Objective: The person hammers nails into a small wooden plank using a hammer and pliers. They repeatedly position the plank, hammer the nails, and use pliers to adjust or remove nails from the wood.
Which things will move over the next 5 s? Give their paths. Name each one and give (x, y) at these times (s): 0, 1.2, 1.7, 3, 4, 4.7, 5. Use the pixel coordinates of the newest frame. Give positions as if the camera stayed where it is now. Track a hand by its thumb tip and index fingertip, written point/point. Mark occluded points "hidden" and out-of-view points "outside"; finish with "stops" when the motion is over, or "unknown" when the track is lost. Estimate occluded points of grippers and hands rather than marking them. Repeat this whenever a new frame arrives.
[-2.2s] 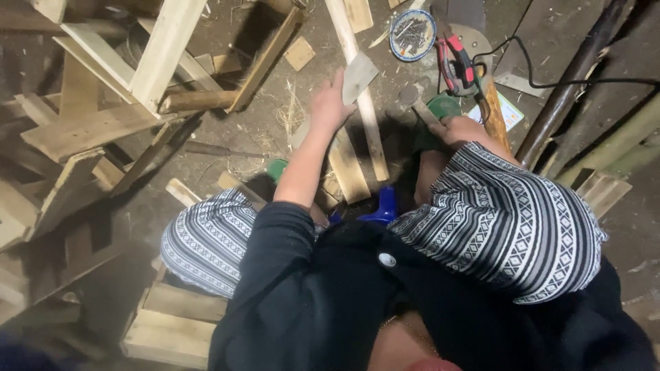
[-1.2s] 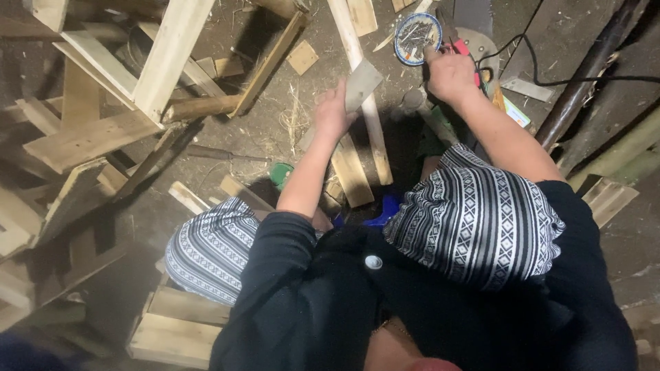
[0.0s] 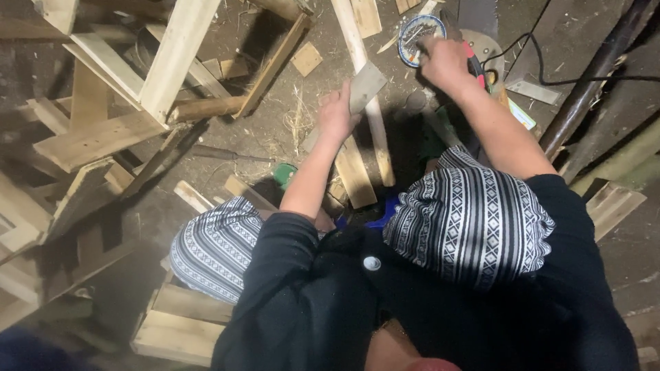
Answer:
small metal nail: hidden hidden hidden (414, 65) (371, 81) hidden hidden
left hand: (356, 119)/(345, 78) (357, 120)/(346, 77) (358, 121)/(346, 78) (370, 114)/(347, 77) (362, 86)/(364, 92) (338, 114)/(340, 115) (333, 107)/(332, 109)
right hand: (428, 57)/(422, 38) (411, 70)/(415, 56) (414, 68)/(414, 54) (420, 57)/(418, 63) (378, 77)/(378, 82) (384, 84)/(381, 86) (379, 90)/(377, 91)

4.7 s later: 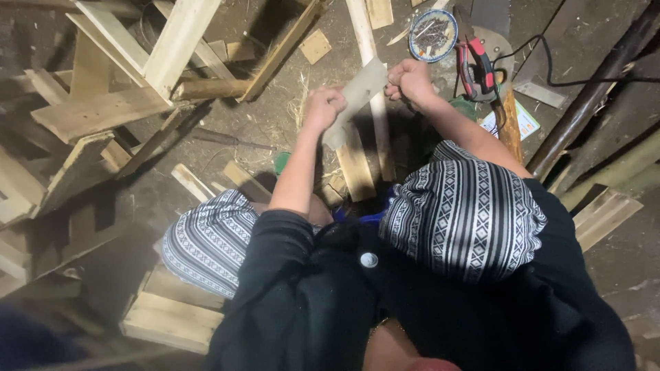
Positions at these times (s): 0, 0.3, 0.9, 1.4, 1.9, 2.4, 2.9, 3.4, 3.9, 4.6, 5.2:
thin grey wooden plank: (349, 100) (341, 97) (333, 100) (332, 99) (331, 98) (332, 97) (342, 93) (338, 95) (332, 99) stops
left hand: (343, 103)/(345, 104) (339, 96)/(338, 99) (358, 90)/(359, 93) (365, 87)/(367, 90) (366, 83)/(370, 82) (370, 78)/(372, 76) (331, 81)/(330, 82) (329, 127)/(333, 126) (354, 157)/(357, 156) (362, 163)/(361, 159) (369, 161)/(367, 156)
right hand: (392, 75)/(389, 76) (386, 81)/(385, 82) (384, 84)/(381, 80) (384, 81)/(379, 74) (383, 101)/(391, 97) (386, 106)/(385, 101) (390, 109)/(392, 107) (389, 131)/(382, 124) (387, 123)/(381, 112) (377, 102)/(380, 67) (377, 76)/(376, 75)

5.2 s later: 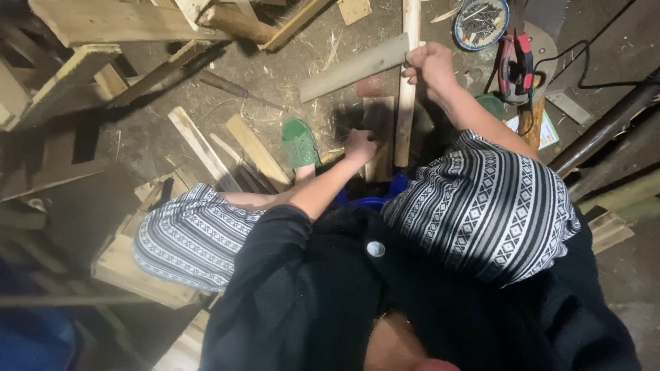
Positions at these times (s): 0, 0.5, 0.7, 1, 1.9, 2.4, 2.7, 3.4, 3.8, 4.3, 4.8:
thin grey wooden plank: (355, 68) (367, 58) (372, 41) (373, 45) (368, 54) (366, 56) (369, 56) (368, 54) stops
short pale yellow wooden plank: (377, 139) (367, 123) (370, 103) (386, 95) (388, 86) (389, 82) (395, 83) stops
left hand: (376, 144)/(373, 139) (367, 127)/(363, 128) (364, 108)/(364, 114) (386, 93)/(382, 97) (396, 84)/(396, 81) (407, 66)/(407, 66) (415, 58)/(415, 54) (418, 61)/(417, 58) (416, 60)/(415, 61) (413, 59)/(417, 54) (412, 58)/(413, 56)
right hand: (413, 56)/(412, 54) (422, 42)/(422, 41) (426, 30)/(429, 28) (425, 42)/(426, 33) (425, 57)/(424, 50) (422, 57)/(426, 50) (426, 63)/(426, 57) (423, 62)/(426, 60) (434, 68)/(442, 50) (500, 110)/(525, 84) (450, 131)/(464, 103)

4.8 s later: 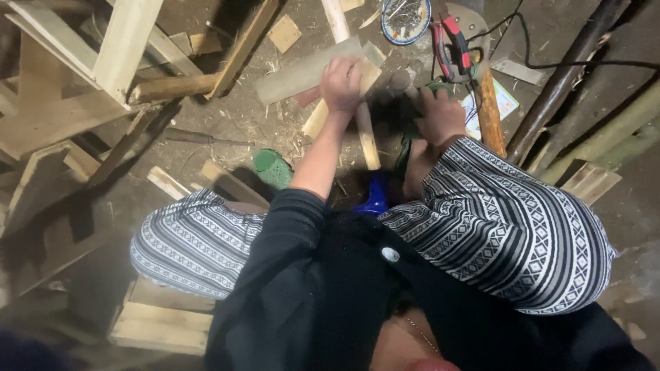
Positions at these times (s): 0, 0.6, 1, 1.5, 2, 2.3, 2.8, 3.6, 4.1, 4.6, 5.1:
ball-peen hammer with wooden handle: (414, 95) (414, 93) (416, 65) (385, 68) (388, 66) (403, 68) (402, 73) (385, 69) (386, 68) (387, 68) (420, 51)
right hand: (418, 122)/(423, 92) (431, 120)/(431, 100) (422, 107)/(421, 75) (405, 92)/(398, 69) (407, 93)/(401, 69) (416, 100)/(413, 70) (416, 102)/(415, 77) (400, 93)/(396, 70) (401, 90)/(398, 67) (398, 92)/(396, 71) (422, 86)/(427, 63)

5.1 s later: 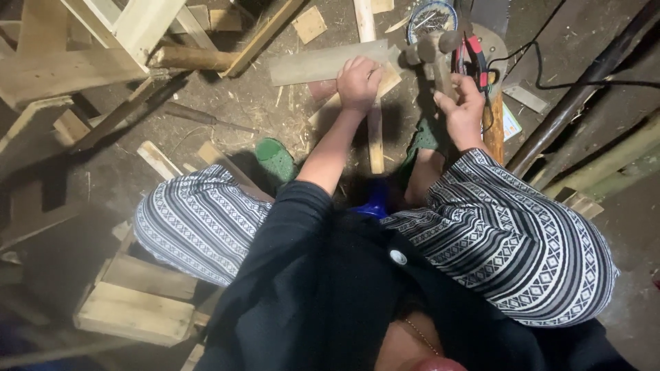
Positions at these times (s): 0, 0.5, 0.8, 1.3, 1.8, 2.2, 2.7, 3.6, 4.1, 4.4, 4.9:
ball-peen hammer with wooden handle: (439, 66) (434, 73) (413, 75) (408, 73) (413, 75) (407, 80) (407, 79) (409, 80) (413, 79) (439, 82) (429, 96)
left hand: (382, 70)/(378, 72) (381, 68)/(378, 69) (378, 70)/(378, 69) (377, 71)/(378, 71) (371, 71)/(375, 76) (373, 74)/(377, 69) (376, 71)/(377, 72) (376, 72)/(376, 71) (375, 69)/(375, 74) (376, 71)/(377, 63) (374, 73)/(375, 27)
right hand: (437, 100)/(445, 79) (434, 104)/(442, 83) (419, 99)/(422, 80) (417, 97)/(419, 78) (418, 97)/(422, 77) (418, 100)/(418, 82) (417, 95)/(417, 80) (417, 97)/(418, 82) (421, 98)/(421, 82) (441, 105)/(446, 89) (433, 114)/(433, 107)

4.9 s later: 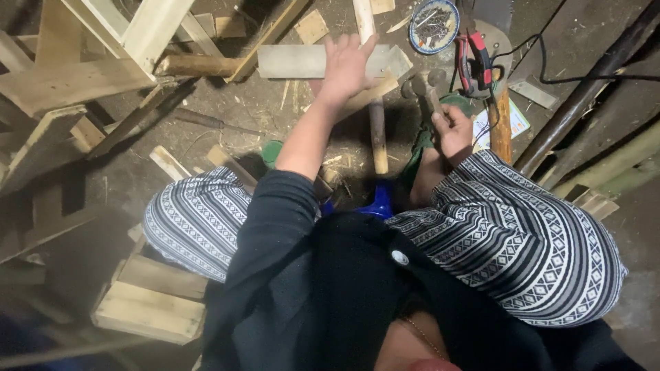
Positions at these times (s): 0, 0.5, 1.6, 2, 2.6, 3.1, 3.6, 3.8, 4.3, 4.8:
ball-peen hammer with wooden handle: (431, 99) (429, 95) (411, 78) (406, 81) (409, 86) (411, 88) (412, 85) (434, 83) (430, 107) (427, 108)
thin grey wooden plank: (323, 62) (335, 92) (333, 102) (334, 104) (335, 103) (333, 103) (333, 101) (334, 101) (336, 100) (342, 100)
left hand: (374, 78)/(374, 33) (380, 81)/(362, 42) (383, 76)/(374, 64) (380, 77)/(371, 55) (383, 78)/(372, 51) (380, 82)/(370, 52) (379, 81)/(368, 54) (380, 81)/(368, 52) (378, 80)/(369, 51) (390, 77)/(362, 47)
right hand: (436, 117)/(436, 109) (434, 114)/(435, 104) (415, 97)/(416, 80) (413, 98)/(416, 80) (418, 103)/(421, 83) (418, 103)/(419, 84) (418, 104)/(419, 85) (435, 106)/(440, 84) (430, 126)/(434, 120) (429, 128)/(432, 121)

